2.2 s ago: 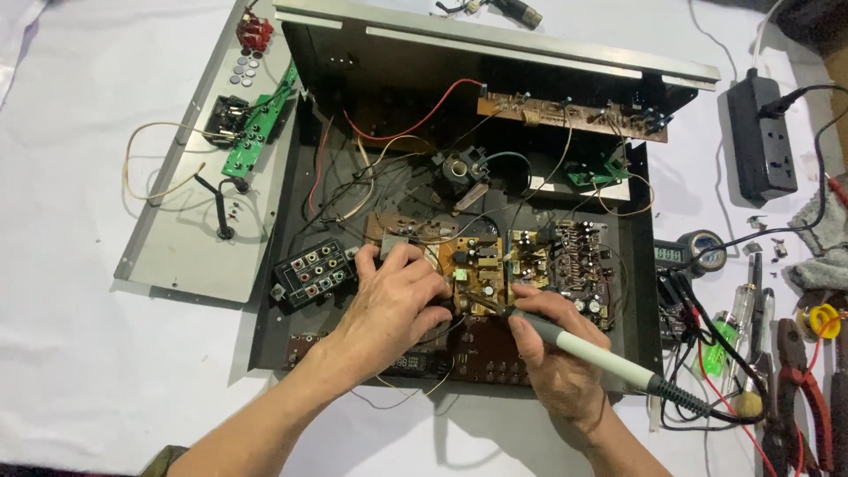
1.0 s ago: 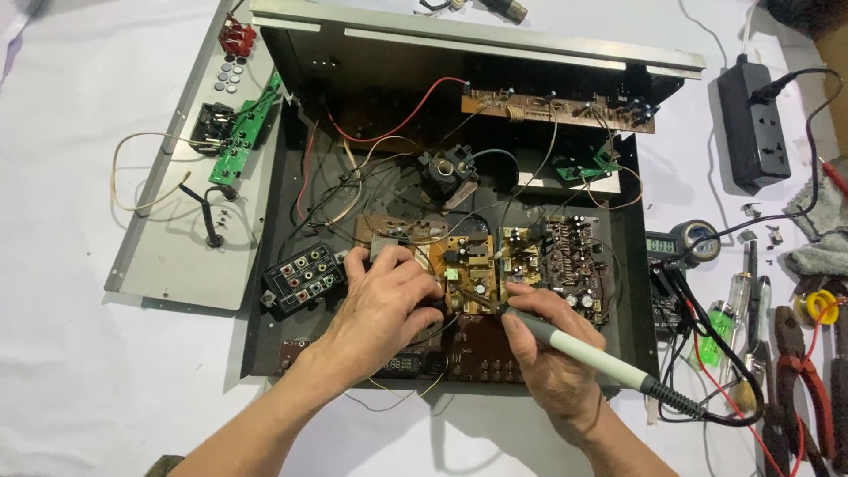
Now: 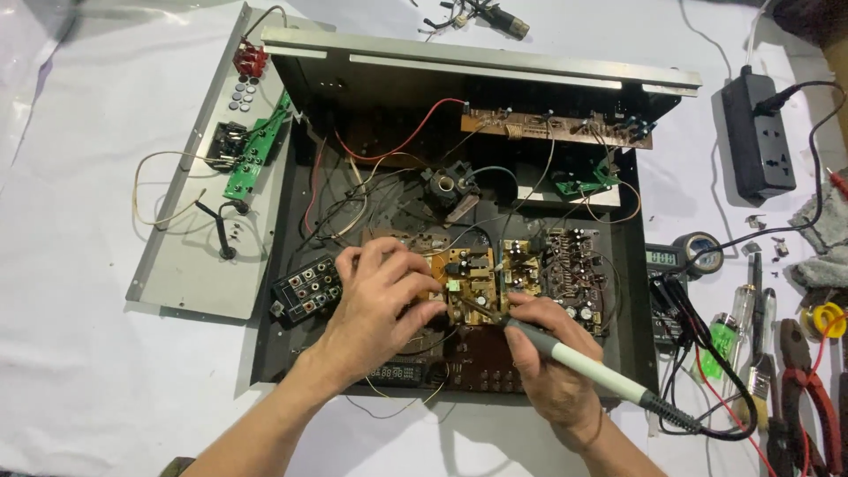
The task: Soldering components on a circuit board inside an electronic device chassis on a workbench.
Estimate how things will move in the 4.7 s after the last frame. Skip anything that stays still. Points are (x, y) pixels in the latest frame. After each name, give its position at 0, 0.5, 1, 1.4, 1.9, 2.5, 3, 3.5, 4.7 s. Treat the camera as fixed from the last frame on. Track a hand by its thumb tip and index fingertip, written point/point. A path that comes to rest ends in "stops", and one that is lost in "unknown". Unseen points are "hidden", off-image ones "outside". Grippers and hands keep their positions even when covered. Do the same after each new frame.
white and gray soldering iron: (567, 356) (563, 353) (553, 352) (550, 355) (550, 352) (551, 352) (549, 349) (546, 347) (554, 343)
left hand: (446, 309)/(436, 289) (447, 313)/(435, 297) (436, 279)/(432, 263) (438, 269)/(436, 252) (421, 270)/(434, 268) (427, 272)/(433, 269) stops
right hand: (510, 329)/(514, 314) (508, 328)/(509, 313) (496, 327)/(503, 310) (496, 332)/(499, 311) (495, 329)/(500, 312) (495, 330)/(502, 312) (495, 328)/(498, 311) (491, 327)/(495, 309) (500, 322)/(503, 304)

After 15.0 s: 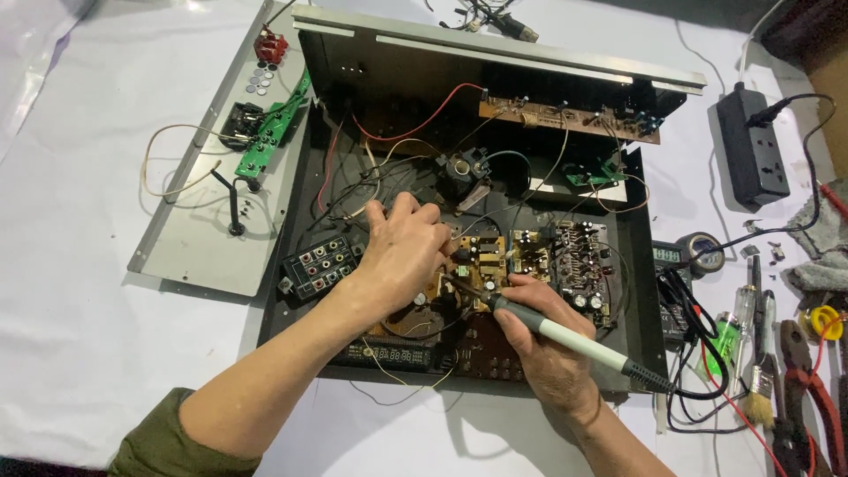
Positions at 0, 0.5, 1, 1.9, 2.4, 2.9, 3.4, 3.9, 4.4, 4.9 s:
white and gray soldering iron: (555, 333) (560, 332) (552, 329) (562, 325) (559, 327) (563, 330) (542, 353) (566, 330) (558, 338) (572, 331)
right hand: (501, 314)/(505, 296) (505, 310)/(508, 295) (496, 311)/(500, 294) (508, 301)/(510, 291) (504, 303)/(507, 290) (508, 309)/(510, 295) (489, 328)/(490, 317) (511, 311)/(512, 294) (504, 317)/(507, 303) (518, 311)/(519, 292)

